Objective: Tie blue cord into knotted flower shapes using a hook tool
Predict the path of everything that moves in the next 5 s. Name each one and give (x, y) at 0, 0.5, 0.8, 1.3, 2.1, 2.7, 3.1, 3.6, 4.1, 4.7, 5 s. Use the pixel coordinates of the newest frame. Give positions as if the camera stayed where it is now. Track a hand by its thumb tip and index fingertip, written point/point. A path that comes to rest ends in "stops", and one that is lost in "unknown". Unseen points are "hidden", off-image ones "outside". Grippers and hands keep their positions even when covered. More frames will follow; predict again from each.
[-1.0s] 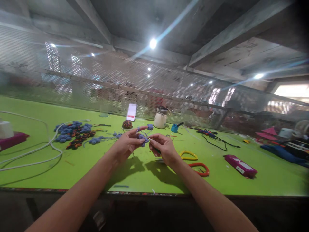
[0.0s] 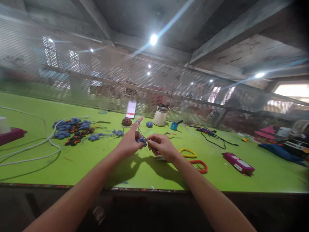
blue knotted cord flower: (142, 141) (143, 137) (139, 136) (142, 142) (138, 137) (140, 139) (138, 138) (140, 140) (140, 139) (143, 143) (144, 144)
left hand: (146, 144)/(143, 120) (145, 138)/(139, 119) (139, 136)/(138, 118) (146, 143)/(148, 125) (139, 135)/(140, 120) (142, 139)/(140, 120) (138, 137)/(141, 121) (143, 141)/(146, 124) (140, 139)/(143, 122) (146, 146)/(150, 128) (148, 146)/(148, 122)

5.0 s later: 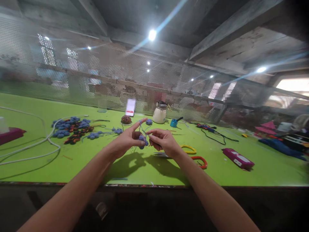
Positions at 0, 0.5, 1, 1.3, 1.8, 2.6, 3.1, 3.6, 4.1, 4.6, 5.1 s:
left hand: (147, 143)/(147, 119) (148, 140)/(150, 122) (149, 138)/(147, 124) (146, 136)/(147, 127) (147, 139)/(147, 125) (147, 138)/(148, 130) (146, 139)/(149, 132) (146, 141)/(150, 135) (148, 141)/(149, 129) stops
right hand: (149, 136)/(146, 134) (150, 134)/(147, 130) (151, 133)/(148, 128) (153, 135)/(148, 131) (153, 136)/(148, 133) (155, 138)/(148, 137) (157, 141)/(148, 140) (155, 142)/(147, 141) (155, 138)/(148, 136) stops

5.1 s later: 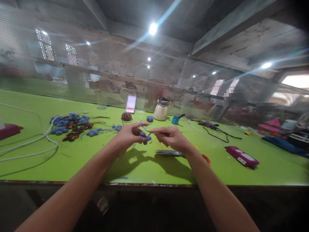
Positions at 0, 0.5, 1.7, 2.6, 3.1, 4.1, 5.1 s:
blue knotted cord flower: (146, 138) (145, 137) (143, 137) (142, 129) (140, 130) (142, 133) (145, 132)
left hand: (150, 139)/(149, 125) (149, 139)/(149, 127) (146, 140)/(150, 131) (144, 129)/(142, 116) (140, 129)/(137, 123) (148, 133)/(144, 116) (144, 134)/(153, 128)
right hand: (156, 135)/(149, 132) (157, 137)/(149, 135) (157, 140)/(145, 139) (152, 134)/(145, 128) (153, 136)/(144, 130) (151, 135)/(145, 130) (149, 135)/(147, 133)

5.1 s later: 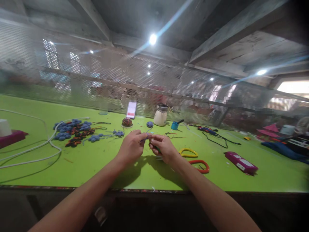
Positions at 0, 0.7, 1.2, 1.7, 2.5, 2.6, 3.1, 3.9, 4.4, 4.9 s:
thin dark-handled hook tool: (154, 144) (155, 137) (156, 137) (154, 139) (155, 143) (154, 141) (153, 136) (152, 142) stops
left hand: (145, 140)/(153, 134) (144, 135)/(144, 124) (143, 134)/(142, 128) (149, 139)/(144, 122) (148, 140)/(148, 122) (148, 137)/(142, 122) (146, 138)/(143, 125) (144, 141)/(146, 129) (144, 142)/(148, 131) (148, 136)/(143, 123)
right hand: (149, 140)/(147, 138) (153, 138)/(149, 135) (154, 139)/(149, 137) (152, 138)/(147, 133) (151, 137)/(147, 131) (151, 136)/(148, 131) (154, 139)/(147, 136) (155, 144)/(145, 141) (153, 146)/(144, 142) (149, 138)/(146, 134)

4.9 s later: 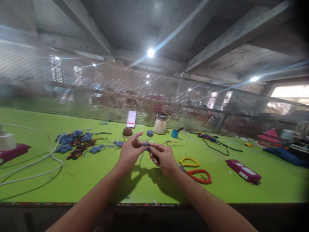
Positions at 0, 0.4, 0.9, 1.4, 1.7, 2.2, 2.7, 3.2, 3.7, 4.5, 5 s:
thin dark-handled hook tool: (154, 153) (152, 147) (151, 149) (153, 147) (153, 148) (153, 148) (152, 149) (152, 152) (155, 151) (160, 148) (157, 149)
left hand: (149, 146)/(144, 132) (145, 146)/(142, 133) (143, 146)/(144, 136) (143, 150)/(138, 148) (147, 151)/(146, 140) (146, 151)/(149, 141) (149, 150)/(145, 133) (143, 153)/(150, 137) (147, 147)/(142, 134) stops
right hand: (150, 148)/(147, 144) (150, 149)/(145, 145) (153, 152)/(144, 148) (153, 152)/(145, 145) (152, 151)/(147, 145) (152, 151)/(146, 144) (151, 152)/(145, 147) (148, 153)/(145, 150) (152, 147)/(148, 143) (157, 149)/(151, 147) (155, 151)/(150, 149)

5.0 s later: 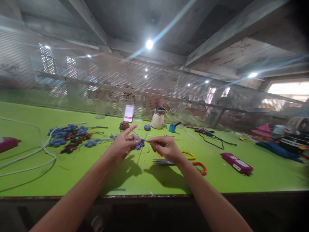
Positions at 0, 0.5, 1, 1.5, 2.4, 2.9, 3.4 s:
left hand: (142, 142)/(137, 126) (145, 142)/(139, 126) (146, 141)/(139, 124) (144, 140)/(138, 123) (146, 142)/(138, 122) (146, 143)/(138, 125) (149, 146)/(143, 129)
right hand: (151, 144)/(146, 143) (148, 143)/(144, 138) (149, 139)/(146, 138) (152, 142)/(147, 138) (150, 143)/(146, 140) (149, 143)/(144, 137) (146, 141)/(147, 146)

